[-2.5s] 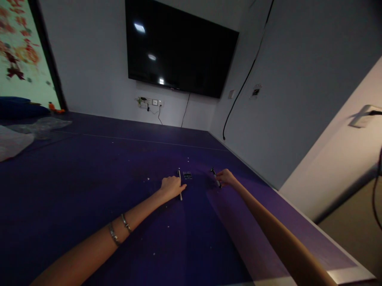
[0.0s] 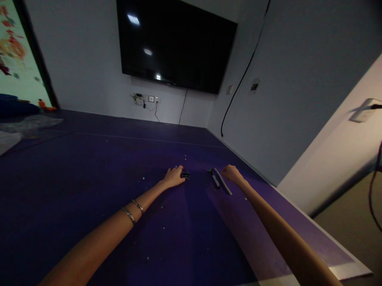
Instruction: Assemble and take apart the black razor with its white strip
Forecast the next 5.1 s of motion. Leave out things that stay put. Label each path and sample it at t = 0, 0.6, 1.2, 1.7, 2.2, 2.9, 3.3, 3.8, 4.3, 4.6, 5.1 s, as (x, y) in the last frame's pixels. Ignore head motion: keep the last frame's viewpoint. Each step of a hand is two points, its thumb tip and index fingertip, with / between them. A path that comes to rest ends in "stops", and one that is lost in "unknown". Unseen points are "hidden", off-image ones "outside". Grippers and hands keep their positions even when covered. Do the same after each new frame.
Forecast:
small pack of razor blade cartridges: (185, 175) (190, 178) (219, 175) (229, 178) stops
left hand: (184, 178)/(183, 170) (190, 183)/(190, 170) (192, 182)/(191, 171) (176, 181)/(176, 174) (163, 178)/(163, 172) (131, 180)/(132, 173) stops
right hand: (223, 174)/(222, 175) (200, 185)/(197, 170) (221, 182)/(217, 173) (234, 184)/(228, 178) (225, 176)/(219, 169) (196, 192)/(193, 184) (196, 193)/(194, 185) (196, 193)/(194, 185) (196, 192)/(193, 186) (212, 179)/(207, 176) (217, 182)/(216, 185)

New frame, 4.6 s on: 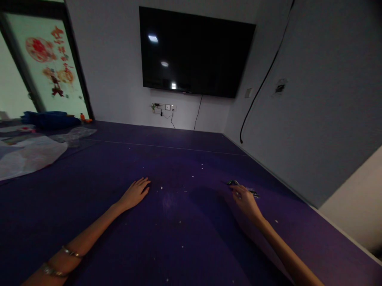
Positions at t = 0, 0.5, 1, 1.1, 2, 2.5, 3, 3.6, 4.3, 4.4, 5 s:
black and grey razor: (235, 190) (236, 192) (235, 191) (232, 188) (196, 183) (177, 186) stops
long curved white strip: (243, 191) (243, 191) (243, 191) (243, 191) (243, 191) (243, 191) (246, 196) (245, 196) (193, 187) (189, 187) (188, 188)
left hand: (149, 188)/(151, 183) (149, 188)/(151, 182) (154, 182)/(156, 179) (168, 181)/(171, 179) (201, 184)/(198, 193) (179, 182)/(175, 185) (182, 182)/(176, 183) (179, 187)/(176, 190) (180, 188)/(176, 190) (180, 188)/(176, 189) (174, 178)/(172, 184)
right hand: (233, 192)/(228, 189) (239, 196)/(237, 199) (238, 195)/(235, 196) (234, 192)/(232, 192) (205, 199)/(200, 194) (235, 198)/(232, 194) (250, 200)/(248, 197) (246, 198)/(250, 204) (192, 190)/(195, 193) (188, 189)/(191, 191) (203, 185)/(205, 186)

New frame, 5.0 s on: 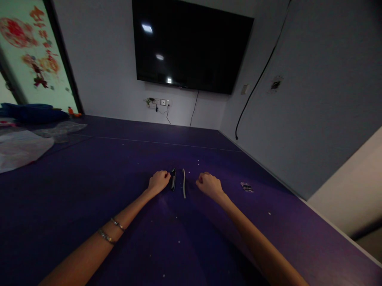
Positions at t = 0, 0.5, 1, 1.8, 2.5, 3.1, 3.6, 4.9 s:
small pack of razor blade cartridges: (247, 188) (247, 188) (246, 187) (195, 177) (193, 179) stops
left hand: (170, 174)/(168, 180) (166, 173)/(165, 178) (166, 173)/(166, 179) (166, 174)/(166, 180) (166, 174)/(166, 180) (164, 177)/(165, 171) (163, 177)/(165, 173) (172, 168)/(171, 172)
right hand: (199, 180)/(201, 182) (250, 192)/(242, 183) (250, 190)/(241, 185) (197, 182)/(191, 171) (195, 183)/(188, 172) (210, 184)/(207, 178) stops

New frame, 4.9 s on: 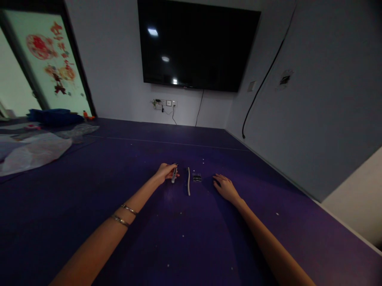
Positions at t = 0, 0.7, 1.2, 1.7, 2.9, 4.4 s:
long curved white strip: (189, 181) (189, 181) (189, 181) (189, 181) (189, 181) (189, 173)
left hand: (177, 166)/(177, 170) (172, 168)/(173, 172) (173, 171)/(172, 174) (175, 165)/(176, 174) (182, 172)/(181, 179) (171, 164)/(176, 169)
right hand: (215, 182)/(213, 177) (215, 182)/(213, 177) (215, 182)/(213, 177) (213, 180)/(211, 175) (187, 169)/(185, 169) (175, 177)/(175, 179)

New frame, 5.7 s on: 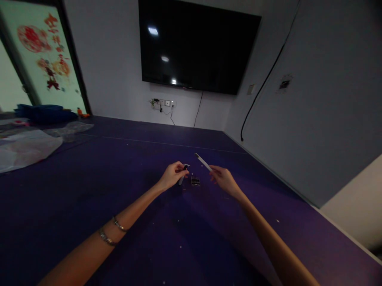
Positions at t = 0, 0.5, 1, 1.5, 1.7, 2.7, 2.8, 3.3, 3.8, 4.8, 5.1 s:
long curved white strip: (207, 165) (208, 167) (205, 175) (205, 173) (204, 172) (209, 172) (209, 175) (211, 163) (205, 170) (202, 180) (202, 181)
left hand: (189, 172)/(184, 171) (191, 176)/(186, 174) (192, 177)/(189, 178) (193, 178)/(189, 178) (193, 178)/(190, 177) (194, 179)/(190, 178) (194, 178)/(190, 177) (190, 171)/(185, 172) (186, 169)/(190, 170) (191, 175)/(191, 173) (190, 176)/(190, 174)
right hand: (211, 171)/(207, 167) (217, 173)/(211, 168) (215, 176)/(208, 173) (215, 176)/(208, 172) (214, 176)/(207, 171) (217, 175)/(211, 172) (217, 176)/(211, 173) (216, 170)/(212, 163) (205, 174)/(203, 168) (202, 188)/(201, 179) (201, 190)/(200, 180)

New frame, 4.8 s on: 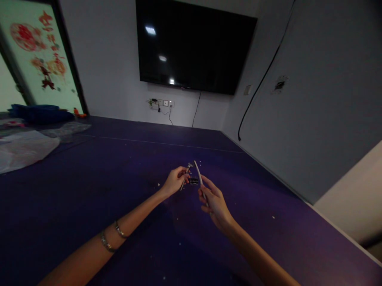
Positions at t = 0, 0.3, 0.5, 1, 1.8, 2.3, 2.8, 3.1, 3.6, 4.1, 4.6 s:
black and grey razor: (186, 176) (185, 176) (186, 176) (183, 176) (184, 178) (184, 179) (183, 178) (186, 179) (185, 178) (179, 170) (184, 173)
long curved white strip: (201, 179) (201, 180) (199, 186) (198, 185) (197, 182) (196, 181) (196, 185) (196, 182) (195, 185) (210, 164) (203, 170)
left hand: (190, 174)/(190, 173) (189, 175)/(189, 173) (189, 176)/(189, 174) (187, 175)/(187, 173) (188, 177)/(187, 175) (189, 177)/(188, 176) (187, 177)/(187, 175) (190, 177)/(189, 176) (190, 176)/(187, 175) (182, 167)/(184, 167) (187, 171)/(188, 175)
right hand: (201, 187)/(200, 178) (200, 188)/(199, 179) (200, 189)/(199, 180) (198, 189)/(197, 180) (197, 189)/(196, 180) (196, 188)/(195, 178) (196, 190)/(196, 180) (196, 188)/(196, 179) (194, 189)/(194, 179) (212, 164)/(207, 174) (206, 169)/(209, 182)

